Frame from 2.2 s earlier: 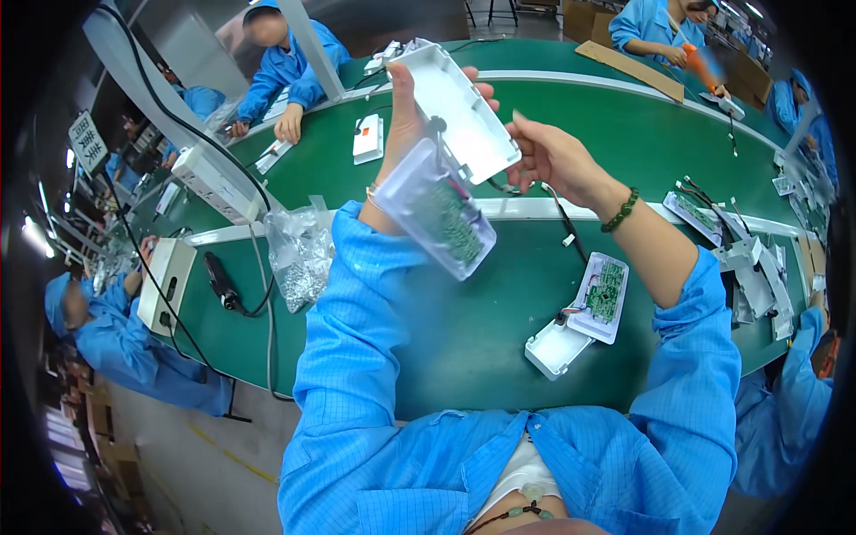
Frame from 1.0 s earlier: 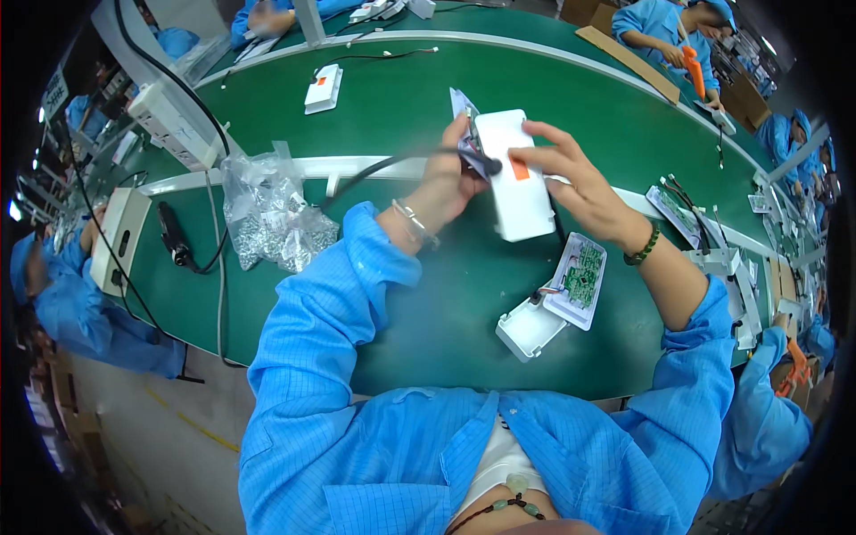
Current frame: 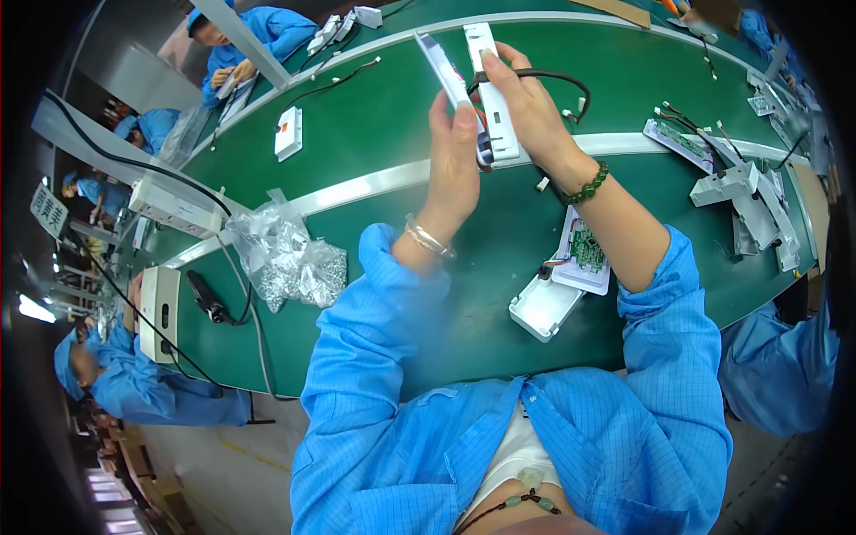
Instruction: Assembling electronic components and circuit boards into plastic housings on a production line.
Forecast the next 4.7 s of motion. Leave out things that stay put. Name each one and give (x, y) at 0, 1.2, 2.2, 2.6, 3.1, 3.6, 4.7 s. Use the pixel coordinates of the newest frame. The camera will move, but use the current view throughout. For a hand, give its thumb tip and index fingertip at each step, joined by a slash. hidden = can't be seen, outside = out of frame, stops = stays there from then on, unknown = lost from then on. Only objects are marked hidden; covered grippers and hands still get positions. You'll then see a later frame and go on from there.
white plastic housing with wired circuit board cover: (484, 96) (539, 132) (524, 140) (499, 112) (432, 73) (378, 97) (378, 97)
white plastic housing with wired circuit board cover: (725, 186) (725, 186) (725, 186) (725, 186) (725, 186) (776, 184) (394, 151)
left hand: (456, 111)/(451, 92) (571, 231)/(556, 145) (545, 194)/(516, 170) (524, 170)/(496, 161) (422, 82)/(430, 84) (400, 94)/(375, 78) (330, 125)/(403, 108)
right hand: (486, 59)/(489, 53) (570, 68)/(516, 20) (526, 34)/(512, 74) (504, 32)/(502, 43) (578, 26)/(588, 35) (790, 192)/(793, 204) (484, 69)/(447, 130)

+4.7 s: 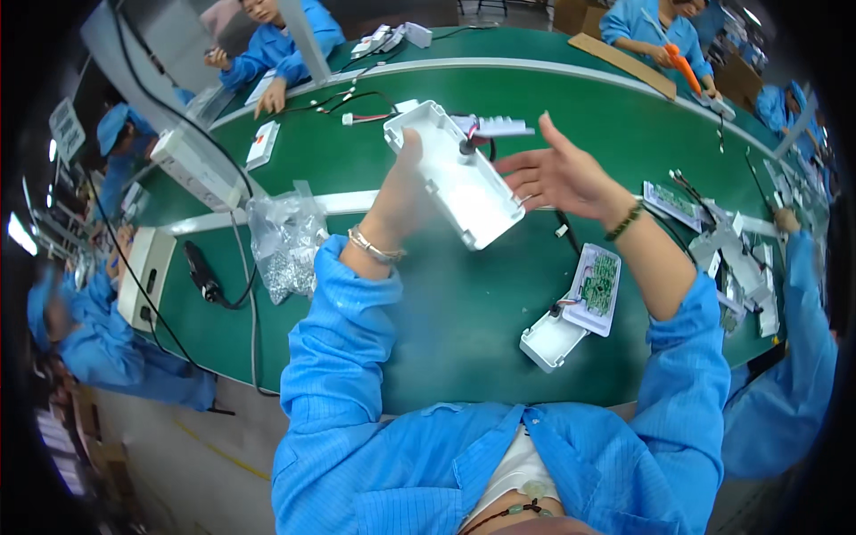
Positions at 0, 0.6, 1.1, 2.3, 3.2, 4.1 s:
white plastic housing with wired circuit board cover: (455, 171) (472, 156) (464, 166) (474, 151) (532, 106) (546, 133)
left hand: (394, 131)/(458, 135) (434, 91)/(471, 127) (412, 115)/(458, 106) (382, 77)/(423, 76) (485, 49)/(450, 47) (530, 119)/(518, 92)
right hand: (538, 118)/(489, 165) (564, 107)/(510, 96) (486, 73)/(453, 78) (513, 216)/(522, 147) (550, 120)/(569, 83) (550, 92)/(546, 61)

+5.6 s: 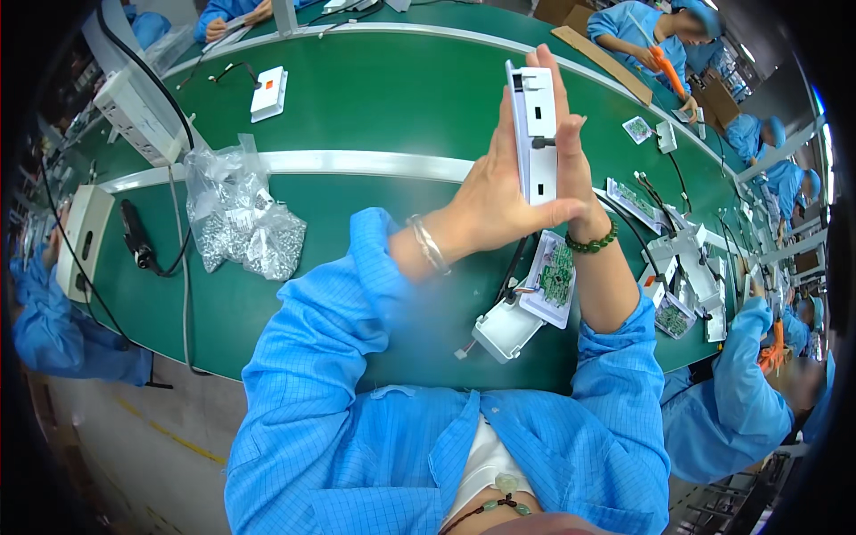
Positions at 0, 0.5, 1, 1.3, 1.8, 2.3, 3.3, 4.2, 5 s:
white plastic housing with wired circuit board cover: (534, 134) (561, 168) (555, 148) (537, 125) (325, 67) stops
white plastic housing with wired circuit board cover: (534, 296) (534, 296) (534, 296) (534, 296) (533, 295) (495, 198) (452, 178) (497, 156) (508, 168)
left hand: (575, 199)/(523, 92) (558, 233)/(547, 143) (553, 200)/(523, 174) (511, 142)/(494, 136) (435, 153)/(437, 115) (478, 211)/(482, 191) (408, 92)/(476, 139) (442, 145)/(479, 145) (486, 115)/(511, 136)
right hand: (571, 117)/(542, 58) (582, 80)/(544, 116) (580, 62)/(561, 76) (585, 49)/(562, 45) (578, 281)/(545, 243) (495, 224)/(509, 212) (521, 161)/(475, 145) (513, 194)/(515, 153) (525, 150)/(525, 125)

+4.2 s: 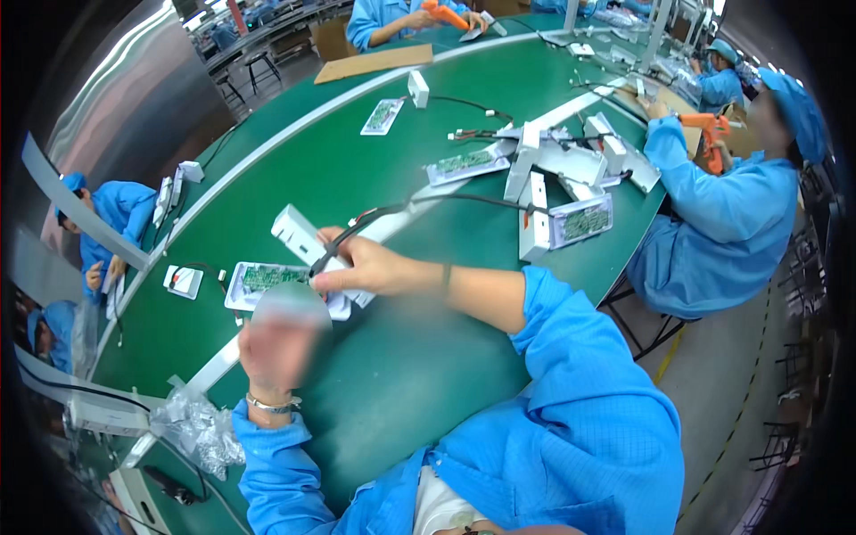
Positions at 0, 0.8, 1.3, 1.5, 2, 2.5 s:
white plastic housing with wired circuit board cover: (292, 272) (298, 279) (302, 275) (308, 296) (330, 318) (322, 265)
left hand: (243, 312)/(276, 275) (251, 262)/(295, 241) (281, 252)/(300, 236) (325, 268)/(321, 239) (365, 295)/(358, 259) (369, 300)/(338, 301)
right hand: (317, 293)/(306, 252) (290, 260)/(293, 227) (296, 263)/(293, 221) (309, 315)/(293, 236) (265, 237)/(297, 270) (275, 171)/(298, 207)

